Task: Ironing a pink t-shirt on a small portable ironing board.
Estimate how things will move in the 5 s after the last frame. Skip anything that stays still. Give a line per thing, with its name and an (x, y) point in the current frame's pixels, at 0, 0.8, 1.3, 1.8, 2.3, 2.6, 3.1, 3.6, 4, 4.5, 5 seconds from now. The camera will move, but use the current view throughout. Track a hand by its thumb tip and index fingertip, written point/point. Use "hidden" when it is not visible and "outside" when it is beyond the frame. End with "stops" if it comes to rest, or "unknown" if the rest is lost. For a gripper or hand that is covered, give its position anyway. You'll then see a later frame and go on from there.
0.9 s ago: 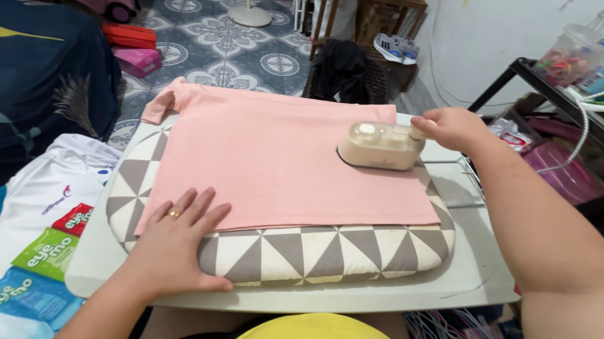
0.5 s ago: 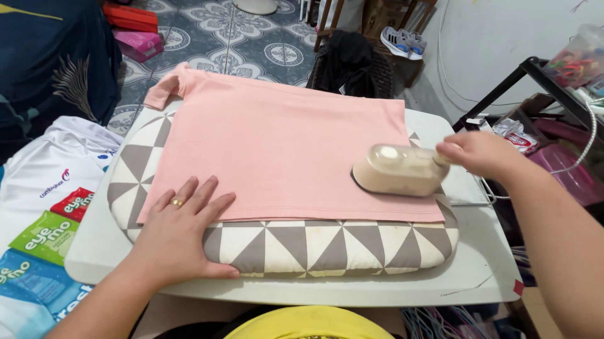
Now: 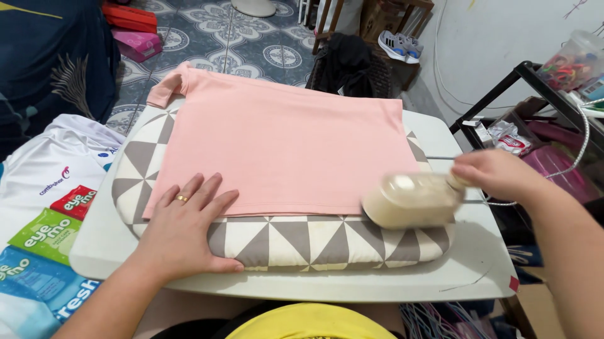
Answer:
cream handheld mini iron: (414, 200) (347, 158) (354, 193) (323, 140) (308, 145) (306, 174) (307, 188) (275, 130) (270, 162) (263, 168) (225, 131)
left hand: (239, 269)/(237, 189) (224, 257)/(205, 198) (225, 256)/(204, 201) (216, 255)/(201, 203) (217, 252)/(191, 196) (218, 252)/(189, 195) (210, 238)/(180, 198) (198, 246)/(170, 202) (201, 243)/(165, 204) (188, 235)/(128, 194) (188, 243)/(119, 182)
right hand: (451, 174)/(455, 180) (379, 135)/(388, 140) (388, 173)/(396, 175) (358, 116)/(369, 127) (334, 122)/(349, 129) (336, 150)/(349, 152) (340, 151)/(347, 161) (300, 104)/(317, 113) (298, 135)/(314, 144) (295, 133)/(309, 145) (246, 103)/(272, 114)

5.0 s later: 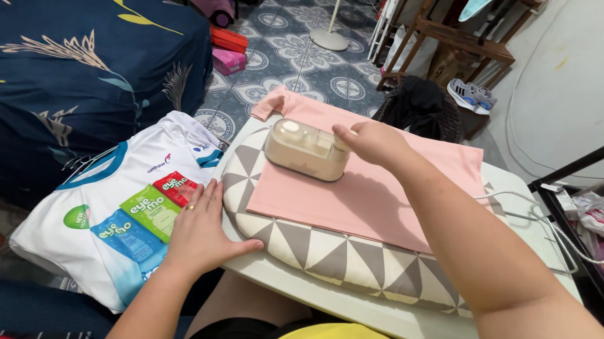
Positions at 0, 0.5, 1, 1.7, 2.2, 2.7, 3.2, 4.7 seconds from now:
cream handheld mini iron: (308, 150) (296, 171) (314, 183) (298, 191) (386, 216) (389, 219) (460, 235) (522, 234)
left hand: (260, 246)/(215, 179) (256, 246)/(216, 181) (257, 244)/(215, 184) (257, 241)/(217, 183) (240, 208)/(217, 184) (258, 201)/(240, 193) (241, 205)/(225, 203) (270, 226)/(259, 205)
right hand: (335, 129)/(351, 142) (329, 145)/(343, 156) (348, 162)/(361, 165) (327, 167)/(343, 179) (426, 199)/(434, 199) (431, 201)/(439, 202) (512, 227)/(514, 230) (590, 271)/(600, 268)

